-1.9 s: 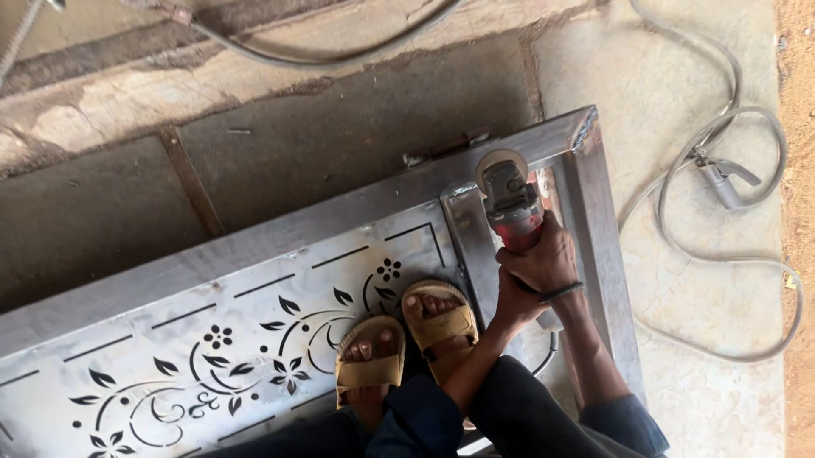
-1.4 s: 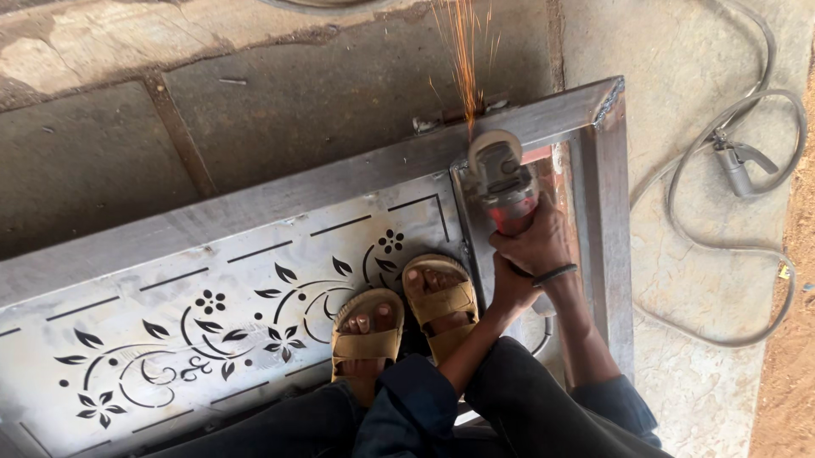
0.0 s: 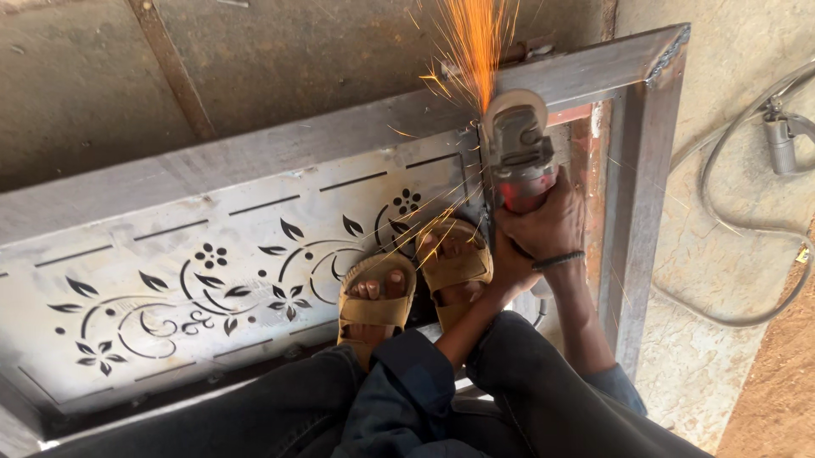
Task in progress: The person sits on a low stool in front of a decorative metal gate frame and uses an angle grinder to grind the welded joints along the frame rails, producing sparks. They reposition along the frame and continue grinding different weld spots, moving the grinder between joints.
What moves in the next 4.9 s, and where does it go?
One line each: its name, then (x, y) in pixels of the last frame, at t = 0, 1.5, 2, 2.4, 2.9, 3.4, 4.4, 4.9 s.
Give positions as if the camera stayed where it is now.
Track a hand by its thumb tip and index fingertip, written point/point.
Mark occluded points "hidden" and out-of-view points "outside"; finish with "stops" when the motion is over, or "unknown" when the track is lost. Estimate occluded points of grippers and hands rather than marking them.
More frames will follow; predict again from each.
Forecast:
red and grey angle grinder: (523, 181) (526, 180) (529, 182) (532, 173) (525, 179) (529, 180) (534, 168) (531, 169)
left hand: (561, 252)/(526, 213) (564, 253)/(527, 221) (567, 251)/(534, 221) (565, 251)/(538, 222) (564, 249)/(536, 216) stops
right hand: (506, 202)/(544, 175) (506, 197)/(542, 164) (508, 199)/(550, 153) (509, 194)/(550, 158) (509, 198)/(546, 166) (507, 199)/(544, 160) (506, 194)/(546, 157) (504, 192)/(545, 149)

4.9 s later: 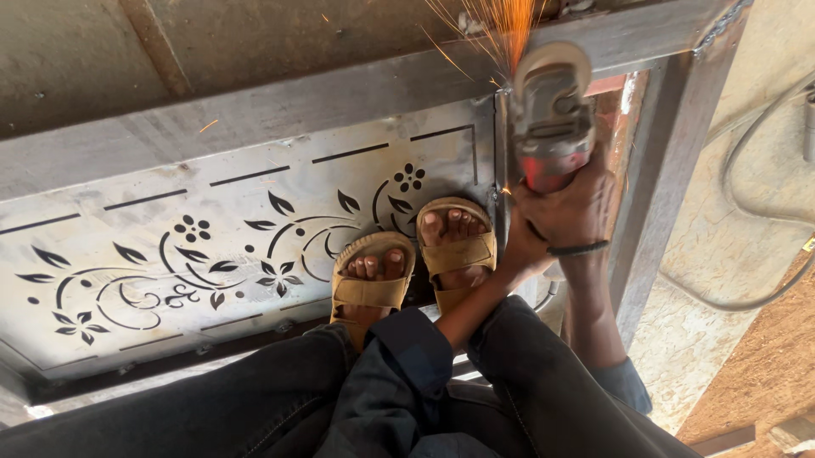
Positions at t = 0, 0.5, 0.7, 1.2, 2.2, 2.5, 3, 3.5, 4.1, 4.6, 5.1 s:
red and grey angle grinder: (553, 150) (547, 156) (548, 158) (555, 147) (577, 149) (586, 152) (566, 157) (579, 154) (576, 154) (586, 146) (579, 154)
left hand: (579, 236)/(552, 195) (579, 238)/(556, 198) (579, 235)/(562, 207) (577, 240)/(557, 207) (591, 242)/(561, 201) (591, 244)/(569, 207) (585, 241)/(558, 203) (584, 246)/(547, 210) (588, 245)/(559, 207) (589, 242)/(570, 208) (591, 243)/(568, 211)
right hand: (522, 179)/(574, 132) (522, 181)/(571, 141) (520, 182)/(574, 135) (520, 177)/(572, 133) (543, 176)/(583, 145) (551, 173)/(595, 146) (540, 178)/(586, 137) (542, 175)/(589, 150) stops

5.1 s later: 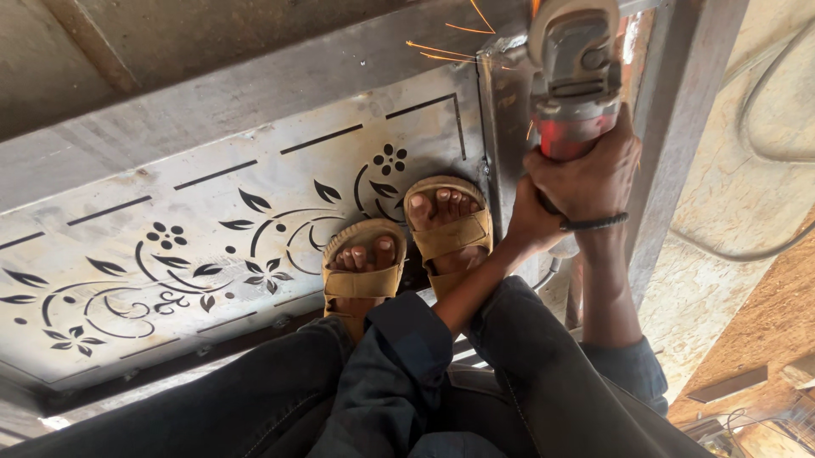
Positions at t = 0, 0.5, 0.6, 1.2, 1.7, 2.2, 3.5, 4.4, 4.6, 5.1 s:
red and grey angle grinder: (574, 117) (570, 118) (570, 116) (570, 119) (571, 116) (572, 116) (549, 117) (542, 117) (535, 124) (537, 128)
left hand: (592, 213)/(566, 180) (592, 213)/(558, 169) (591, 212)/(560, 173) (588, 211)/(558, 171) (588, 212)/(556, 167) (588, 213)/(566, 178) (588, 209)/(547, 156) (586, 205)/(549, 155) (586, 206)/(549, 157) (587, 203)/(555, 157)
right hand: (539, 144)/(587, 111) (534, 145)/(587, 101) (535, 145)/(588, 110) (534, 146)/(593, 104) (533, 145)/(592, 100) (537, 144)/(595, 104) (519, 147)/(570, 93) (512, 149)/(568, 107) (513, 149)/(567, 106) (514, 151)/(570, 97)

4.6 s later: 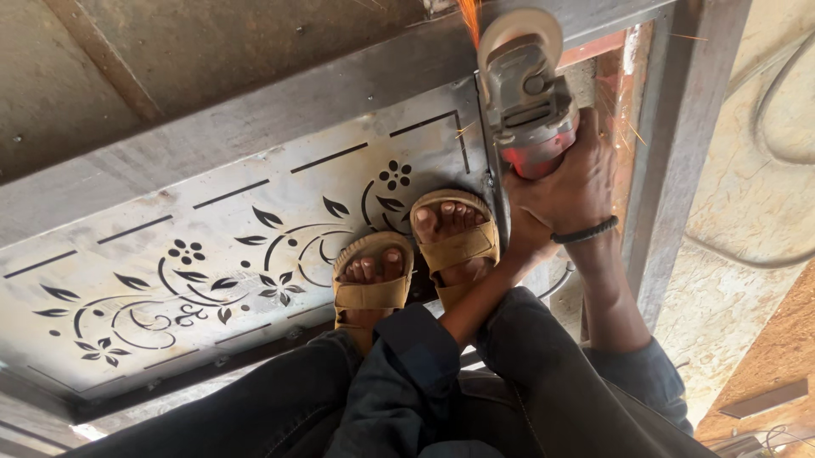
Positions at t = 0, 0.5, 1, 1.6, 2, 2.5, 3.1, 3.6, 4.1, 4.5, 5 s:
red and grey angle grinder: (535, 137) (537, 141) (585, 118) (588, 144) (597, 155) (570, 152) (579, 150) (570, 149) (576, 150) (574, 152) (560, 152)
left hand: (590, 216)/(552, 168) (590, 213)/(557, 169) (606, 222)/(581, 189) (661, 252)/(606, 206) (683, 265)/(612, 231) (655, 252)/(592, 221) (648, 257)/(590, 225) (644, 253)/(583, 227) (649, 260)/(591, 232) (647, 260)/(592, 230) (638, 255)/(581, 223)
right hand: (512, 163)/(563, 120) (513, 165)/(565, 111) (546, 152)/(592, 113) (555, 196)/(571, 151) (570, 205)/(575, 160) (546, 204)/(560, 171) (544, 198)/(558, 168) (541, 202)/(553, 174) (543, 198)/(552, 171) (537, 200)/(544, 163) (530, 199)/(533, 160)

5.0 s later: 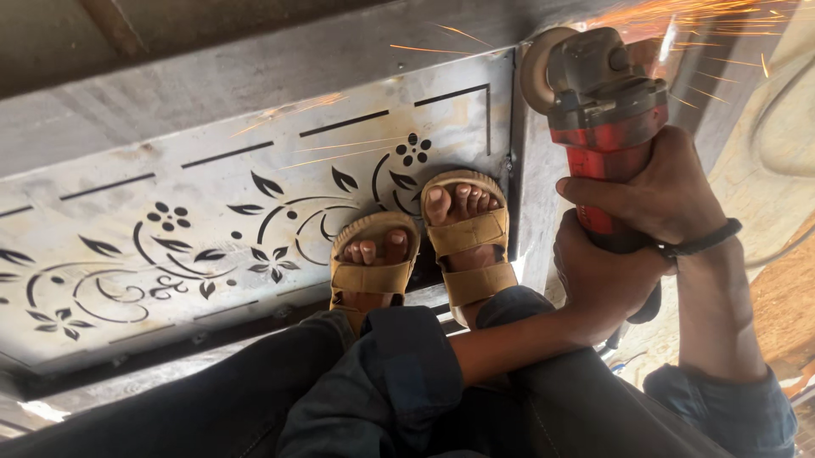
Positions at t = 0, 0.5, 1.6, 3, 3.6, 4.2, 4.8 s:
red and grey angle grinder: (610, 140) (707, 128) (626, 139) (634, 137) (624, 138) (618, 139) (666, 127)
left hand: (680, 255)/(613, 217) (681, 250)/(645, 194) (699, 258)/(627, 225) (692, 263)/(622, 231) (685, 262)/(618, 232) (686, 254)/(622, 228) (666, 239)/(636, 179)
right hand: (576, 188)/(580, 146) (631, 165)/(676, 117) (590, 186)/(596, 147) (585, 180)/(592, 141) (578, 182)/(587, 147) (583, 182)/(591, 142) (611, 153)/(652, 119)

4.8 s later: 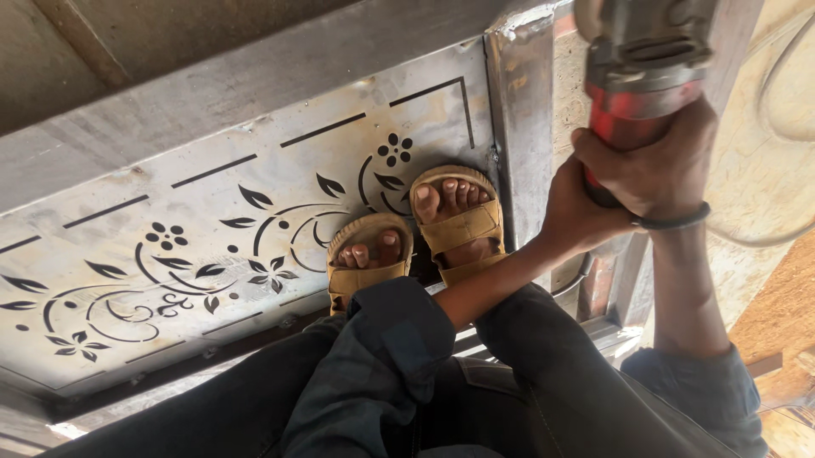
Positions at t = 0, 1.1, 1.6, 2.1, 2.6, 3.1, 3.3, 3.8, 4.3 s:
red and grey angle grinder: (641, 99) (597, 84) (580, 98) (595, 82) (592, 84) (575, 101) (581, 94) (635, 55) (606, 84)
left hand: (656, 215)/(622, 156) (649, 150)/(617, 105) (633, 128)/(626, 102) (636, 116)/(627, 88) (650, 131)/(632, 96) (654, 146)/(634, 107) (628, 136)/(623, 107) (680, 144)/(659, 112) (655, 158)/(630, 117)
right hand: (583, 131)/(622, 92) (566, 109)/(614, 46) (560, 111)/(611, 35) (554, 99)/(599, 17) (566, 106)/(608, 30) (565, 126)/(604, 49) (558, 119)/(601, 48) (603, 95)/(661, 29) (587, 116)/(632, 55)

